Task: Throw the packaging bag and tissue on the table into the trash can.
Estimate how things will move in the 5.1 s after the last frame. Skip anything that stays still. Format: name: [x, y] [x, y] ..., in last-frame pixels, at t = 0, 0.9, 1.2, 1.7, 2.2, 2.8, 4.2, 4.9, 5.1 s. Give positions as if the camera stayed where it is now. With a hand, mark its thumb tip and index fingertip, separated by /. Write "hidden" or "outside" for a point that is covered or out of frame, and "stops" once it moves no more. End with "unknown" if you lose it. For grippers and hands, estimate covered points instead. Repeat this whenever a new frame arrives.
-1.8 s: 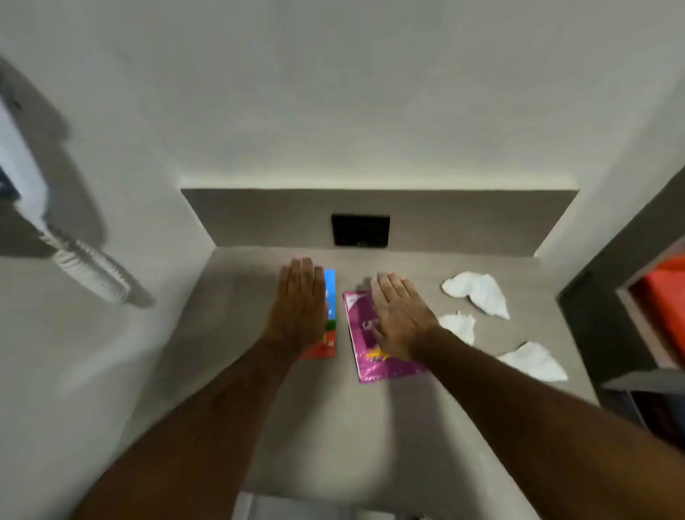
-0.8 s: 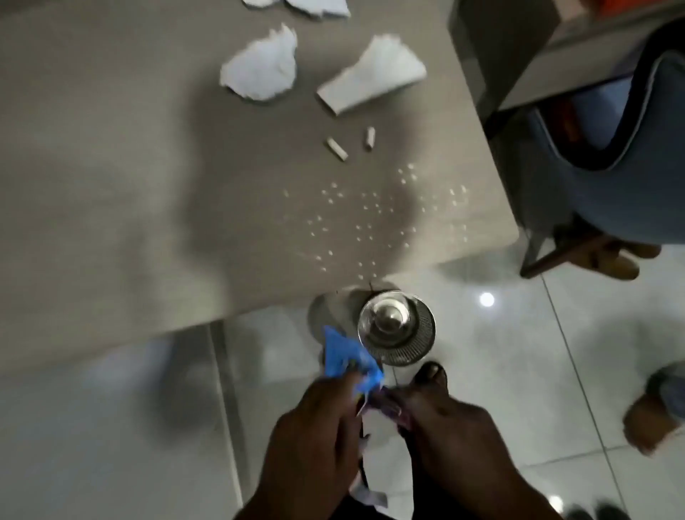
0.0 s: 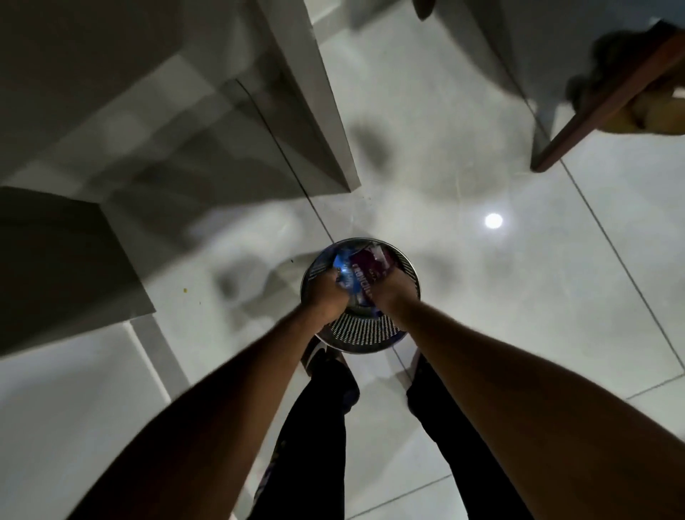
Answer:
blue and orange snack packet: [346, 273] [330, 284] stops
two-lobed white tissue: outside outside outside hidden [353, 295] [354, 274] [347, 275] stops
folded white tissue: hidden outside outside outside [399, 301] [384, 281] hidden [380, 283] [380, 283]
small white paper stub: hidden hidden hidden hidden hidden hidden hidden [234, 277] [322, 311]

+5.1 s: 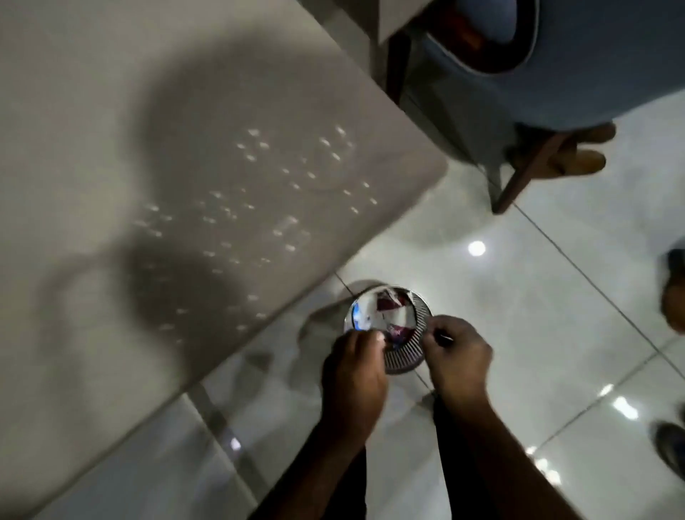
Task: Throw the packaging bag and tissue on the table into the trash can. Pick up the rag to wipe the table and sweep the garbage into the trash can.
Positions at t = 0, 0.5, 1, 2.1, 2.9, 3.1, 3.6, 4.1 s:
red rag: outside outside outside outside [482, 326] [456, 338] [469, 350] hidden
metal mesh trash can: [389, 328] [389, 328] [389, 328] [389, 328] [389, 328] [386, 329] [395, 324] [354, 392]
left hand: [374, 348]/[379, 347] [383, 319]/[371, 297] outside outside [466, 362]/[456, 316] [375, 367]/[350, 370] [372, 376]/[379, 363] [339, 496]/[339, 462]
right hand: [427, 338]/[422, 329] [411, 319]/[403, 305] [626, 130]/[629, 89] outside [485, 335]/[483, 306] [451, 339]/[451, 326] [471, 353]/[459, 326] unknown

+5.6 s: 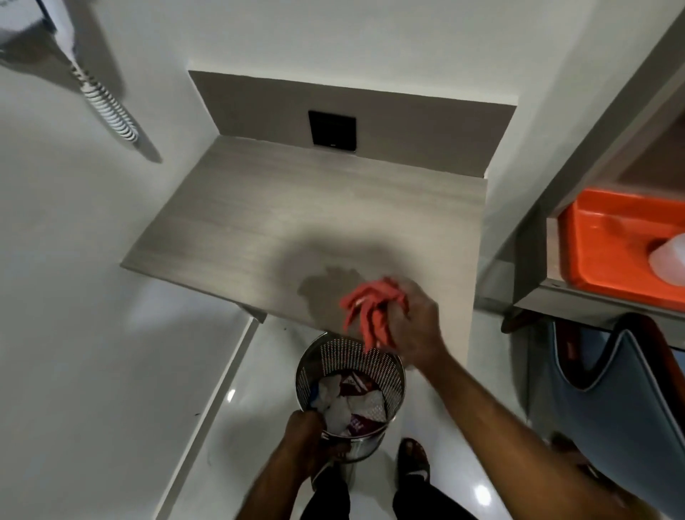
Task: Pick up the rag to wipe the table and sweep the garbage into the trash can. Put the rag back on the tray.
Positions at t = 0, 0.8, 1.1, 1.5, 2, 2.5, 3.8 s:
red rag: [374, 309] [315, 420] [374, 405] [397, 423] [397, 416] [448, 411] [613, 224]
metal mesh trash can: [350, 391] [326, 404] [347, 418] [384, 421] [378, 428] [378, 428] hidden
left hand: [323, 418]/[323, 414] [302, 411]/[302, 410] [332, 431]/[334, 432] [371, 441]/[372, 440] [374, 416]/[376, 434] [459, 410]/[470, 383] [608, 204]/[597, 194]
right hand: [393, 299]/[380, 274] [332, 418]/[318, 394] [381, 425]/[383, 407] [403, 440]/[406, 419] [400, 432]/[407, 412] [399, 458]/[478, 415] [606, 254]/[617, 252]

